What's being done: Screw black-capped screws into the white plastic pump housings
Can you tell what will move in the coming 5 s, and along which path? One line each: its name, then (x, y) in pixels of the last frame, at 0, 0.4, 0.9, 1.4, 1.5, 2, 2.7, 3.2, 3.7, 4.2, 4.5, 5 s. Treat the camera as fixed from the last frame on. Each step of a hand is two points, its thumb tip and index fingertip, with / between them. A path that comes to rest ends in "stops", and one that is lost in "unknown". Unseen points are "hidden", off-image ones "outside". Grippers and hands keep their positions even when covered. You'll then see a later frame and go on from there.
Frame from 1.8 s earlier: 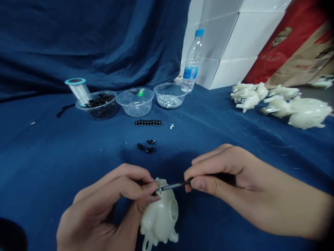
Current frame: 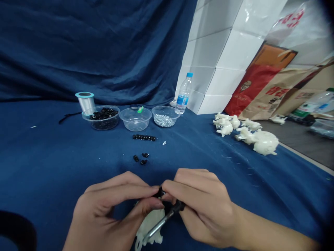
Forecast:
black-handled screwdriver: (175, 208) (176, 196) (176, 189) (171, 191) (169, 192) (168, 194) (181, 170) (178, 175) (177, 172) (175, 173) (175, 174) (175, 179)
black-capped screw: (160, 192) (158, 190) (156, 187) (158, 189) (158, 189) (159, 190) (149, 183) (147, 190) (148, 190) (140, 180) (140, 181) (140, 186)
left hand: (157, 196)/(167, 195) (158, 196)/(164, 188) (156, 196)/(166, 195) (158, 197)/(161, 187) (157, 198)/(159, 190) (162, 197)/(162, 197) (150, 183)/(152, 175) (154, 190)/(149, 186) (143, 189)/(149, 188) (138, 181)/(142, 175) (140, 183)/(141, 177) (140, 185)/(145, 184)
right hand: (180, 195)/(159, 196) (177, 194)/(159, 198) (162, 194)/(161, 208) (165, 196)/(160, 194) (169, 195)/(159, 192) (167, 200)/(163, 207) (168, 174)/(163, 178) (165, 182)/(161, 184) (173, 179)/(163, 172) (190, 174)/(177, 167) (189, 175)/(175, 169) (184, 179)/(172, 174)

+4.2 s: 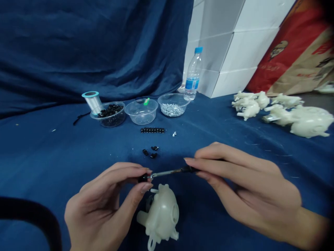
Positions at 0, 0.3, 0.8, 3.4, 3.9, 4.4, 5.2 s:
black-handled screwdriver: (187, 169) (187, 170) (186, 176) hidden hidden (186, 180) (209, 166)
black-capped screw: (146, 178) (146, 179) (148, 184) (157, 175) (158, 179) (153, 181) (170, 182)
left hand: (145, 179)/(147, 173) (147, 181)/(147, 175) (148, 183)/(152, 182) (152, 172)/(161, 174) (154, 174)/(164, 178) (153, 178)/(161, 179) (161, 178)/(163, 154)
right hand: (205, 169)/(187, 163) (204, 171)/(186, 165) (198, 176)/(183, 170) unknown

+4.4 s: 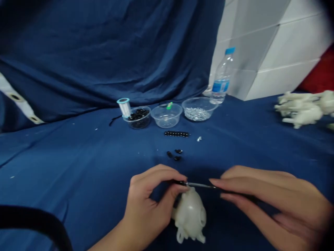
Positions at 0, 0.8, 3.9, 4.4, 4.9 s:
white plastic pump housing: (190, 215) (190, 215) hidden hidden (181, 206)
black-handled screwdriver: (217, 188) (246, 177) (250, 175) (251, 184) (272, 196)
black-capped screw: (183, 183) (201, 186) (215, 198) (210, 204) (208, 201)
left hand: (183, 180)/(192, 181) (190, 181)/(194, 158) unknown
right hand: (237, 193)/(217, 181) (236, 182)/(231, 182) (218, 201)/(257, 192) (213, 204)/(257, 202) (218, 206)/(265, 216)

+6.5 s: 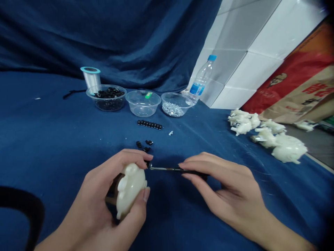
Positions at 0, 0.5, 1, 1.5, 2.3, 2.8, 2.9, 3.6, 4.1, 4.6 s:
white plastic pump housing: (129, 190) (131, 190) (132, 193) (132, 194) (135, 199) (133, 206) (131, 206) (144, 196) (125, 197) (125, 197)
black-handled screwdriver: (184, 171) (181, 171) (181, 171) (184, 178) (185, 172) (184, 180) (188, 180) (191, 161) (189, 163) (181, 142)
black-capped screw: (149, 165) (148, 164) (151, 166) (150, 168) hidden hidden hidden (155, 159) (136, 169) (138, 151)
left hand: (146, 187)/(147, 172) (146, 187)/(147, 170) (147, 188)/(149, 170) (148, 192)/(151, 168) (159, 204)/(145, 156) (151, 201)/(159, 167) (151, 198)/(154, 161) (157, 197)/(166, 161) (132, 180)/(138, 175) (143, 154)/(141, 142)
right hand: (189, 178)/(182, 169) (187, 179)/(178, 169) (184, 175)/(176, 168) (180, 183)/(173, 168) (181, 175)/(175, 170) (179, 183)/(171, 177) (183, 181)/(179, 180) (186, 160)/(182, 162) (182, 166)/(179, 172) (174, 138)/(175, 152)

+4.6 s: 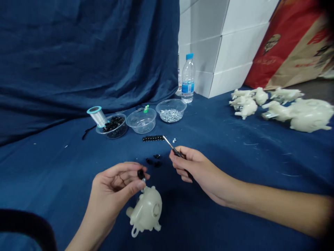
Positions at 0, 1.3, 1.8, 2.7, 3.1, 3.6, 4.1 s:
white plastic pump housing: (147, 210) (147, 210) (147, 210) (147, 210) (147, 210) (132, 219) (133, 219)
black-handled screwdriver: (177, 153) (176, 163) (175, 164) (169, 181) (169, 186) stops
black-capped screw: (141, 175) (151, 188) (147, 189) (144, 189) stops
left hand: (146, 176)/(142, 167) (153, 182)/(151, 182) (148, 183)/(150, 181) (144, 188)/(148, 184) stops
right hand: (170, 152)/(176, 163) (167, 168)/(170, 171) (168, 166)/(165, 170) (181, 180)/(165, 179) (183, 185)/(165, 184) (184, 184)/(167, 181) (174, 192)/(162, 182)

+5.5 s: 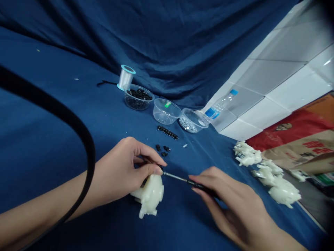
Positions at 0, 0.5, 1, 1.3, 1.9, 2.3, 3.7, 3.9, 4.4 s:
black-handled screwdriver: (193, 183) (190, 183) (191, 183) (194, 186) (187, 183) hidden (187, 184) stops
left hand: (164, 167)/(168, 170) (163, 167)/(168, 169) (161, 170)/(167, 171) (161, 167)/(166, 171) (161, 168)/(166, 171) (160, 167)/(166, 170) (158, 168)/(164, 170) stops
right hand: (203, 192)/(190, 182) (189, 184)/(185, 189) (199, 186)/(186, 179) (194, 188)/(188, 182) (184, 180)/(183, 195) unknown

